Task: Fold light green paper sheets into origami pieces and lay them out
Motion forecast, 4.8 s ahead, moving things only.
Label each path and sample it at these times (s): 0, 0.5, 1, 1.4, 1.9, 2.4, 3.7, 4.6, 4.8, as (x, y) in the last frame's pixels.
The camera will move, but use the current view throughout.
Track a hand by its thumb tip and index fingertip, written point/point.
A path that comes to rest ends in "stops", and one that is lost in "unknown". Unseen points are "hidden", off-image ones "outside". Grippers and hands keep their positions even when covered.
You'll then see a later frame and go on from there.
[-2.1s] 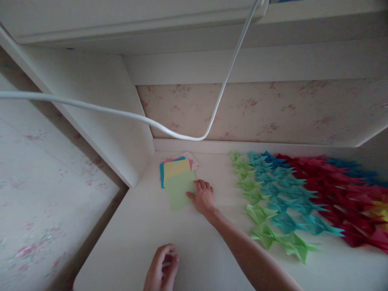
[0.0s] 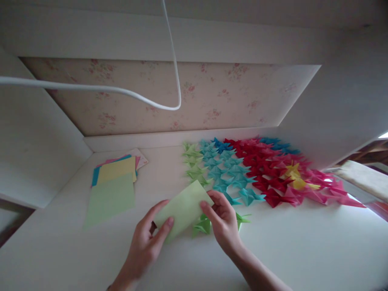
light green paper sheet: (183, 210) (182, 222) (180, 224) (183, 224) (186, 219) (183, 227) (185, 228) (183, 224) (182, 224)
left hand: (174, 216)/(167, 200) (177, 220)/(178, 208) (177, 219)/(179, 208) (174, 222)/(178, 207) (170, 220)/(176, 204) (173, 219)/(177, 210) (177, 220)/(181, 206) (175, 218)/(176, 205) (174, 218)/(174, 205)
right hand: (202, 201)/(204, 198) (197, 206)/(199, 196) (186, 203)/(193, 193) (194, 201)/(194, 197) (204, 198)/(194, 194) (200, 198)/(196, 209) (197, 202)/(194, 218) (195, 199)/(197, 210) (198, 198)/(196, 211)

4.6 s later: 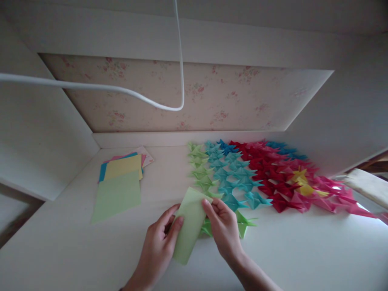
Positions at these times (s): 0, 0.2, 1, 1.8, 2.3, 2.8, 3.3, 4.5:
light green paper sheet: (190, 224) (189, 224) (189, 227) (189, 232) (188, 228) (190, 233) (188, 229) (183, 221)
left hand: (183, 218)/(182, 205) (181, 217)/(180, 205) (181, 215)/(184, 204) (183, 216)/(186, 214) (179, 220)/(181, 209) (181, 222)/(185, 211) (179, 218)/(181, 208) (172, 215)/(175, 205)
right hand: (203, 200)/(204, 211) (206, 200)/(203, 212) (204, 203)/(201, 216) (203, 203)/(206, 218) (202, 205)/(202, 203) (204, 203)/(204, 199) (205, 202)/(201, 203) (204, 209)/(200, 204)

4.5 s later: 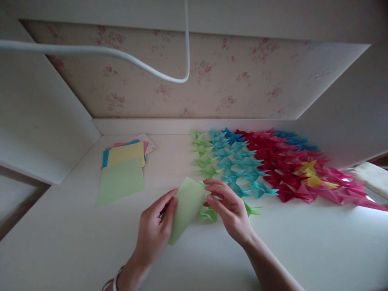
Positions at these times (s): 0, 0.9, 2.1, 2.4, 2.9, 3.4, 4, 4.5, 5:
light green paper sheet: (187, 208) (191, 204) (191, 212) (193, 212) (196, 210) (193, 207) (193, 205) (190, 204) (187, 202)
left hand: (176, 201)/(179, 192) (178, 206)/(183, 196) (181, 205)/(185, 196) (181, 205)/(184, 191) (183, 207)/(187, 193) (179, 205)/(184, 192) (178, 205)/(182, 190) (175, 204)/(176, 188) (172, 202)/(172, 187)
right hand: (209, 197)/(205, 192) (205, 198)/(207, 192) (205, 192)/(203, 194) (207, 191)/(204, 193) (211, 187)/(209, 190) (209, 189)/(205, 201) (201, 196)/(202, 210) (195, 201)/(195, 216) (187, 214)/(189, 228)

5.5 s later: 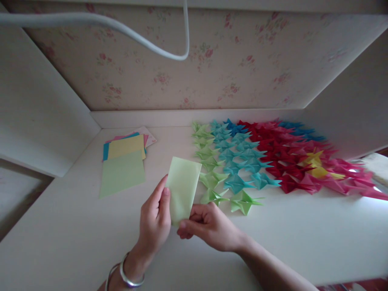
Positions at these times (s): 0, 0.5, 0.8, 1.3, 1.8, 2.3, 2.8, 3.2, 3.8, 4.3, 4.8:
light green paper sheet: (182, 189) (191, 192) (193, 203) (194, 207) (191, 190) (192, 189) (188, 191) (186, 201) (186, 210) (185, 214) (183, 212)
left hand: (167, 190)/(168, 177) (175, 192)/(177, 191) (178, 201)/(183, 193) (176, 211)/(185, 207) (181, 204)/(184, 212) (189, 205)/(193, 210) (179, 196)/(174, 189) (179, 194)/(180, 188) (179, 195)/(182, 191) (180, 195)/(183, 193) (174, 191)/(178, 191)
right hand: (178, 222)/(180, 233) (197, 190)/(195, 202) (200, 203)/(195, 201) (205, 211)/(198, 208) (203, 200)/(198, 203) (204, 193)/(205, 199) (199, 192)/(203, 192) (195, 196)/(195, 196) (192, 201)/(193, 204) (191, 200)/(192, 199) (194, 196)/(190, 202)

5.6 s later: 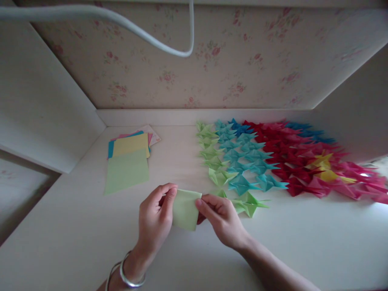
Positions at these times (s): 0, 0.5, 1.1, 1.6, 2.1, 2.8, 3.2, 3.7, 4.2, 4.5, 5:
light green paper sheet: (186, 209) (187, 211) (183, 207) (182, 202) (194, 220) (199, 234) (201, 225) (186, 184) stops
left hand: (175, 188)/(177, 188) (177, 190)/(180, 191) (171, 186)/(172, 186) (172, 185)/(173, 185) (183, 195)/(185, 189) (185, 210)/(191, 202) (194, 208)/(194, 210) (182, 186)/(181, 192) (187, 192)/(187, 200) (189, 195)/(190, 197) (193, 200)/(194, 206)
right hand: (196, 199)/(197, 217) (199, 194)/(196, 211) (189, 205)/(192, 226) (193, 201)/(186, 206) (200, 202)/(191, 186) (202, 204)/(195, 195) (206, 192)/(199, 191) (198, 217)/(185, 205) (200, 207)/(196, 201) (207, 194)/(205, 198) (209, 189)/(209, 192)

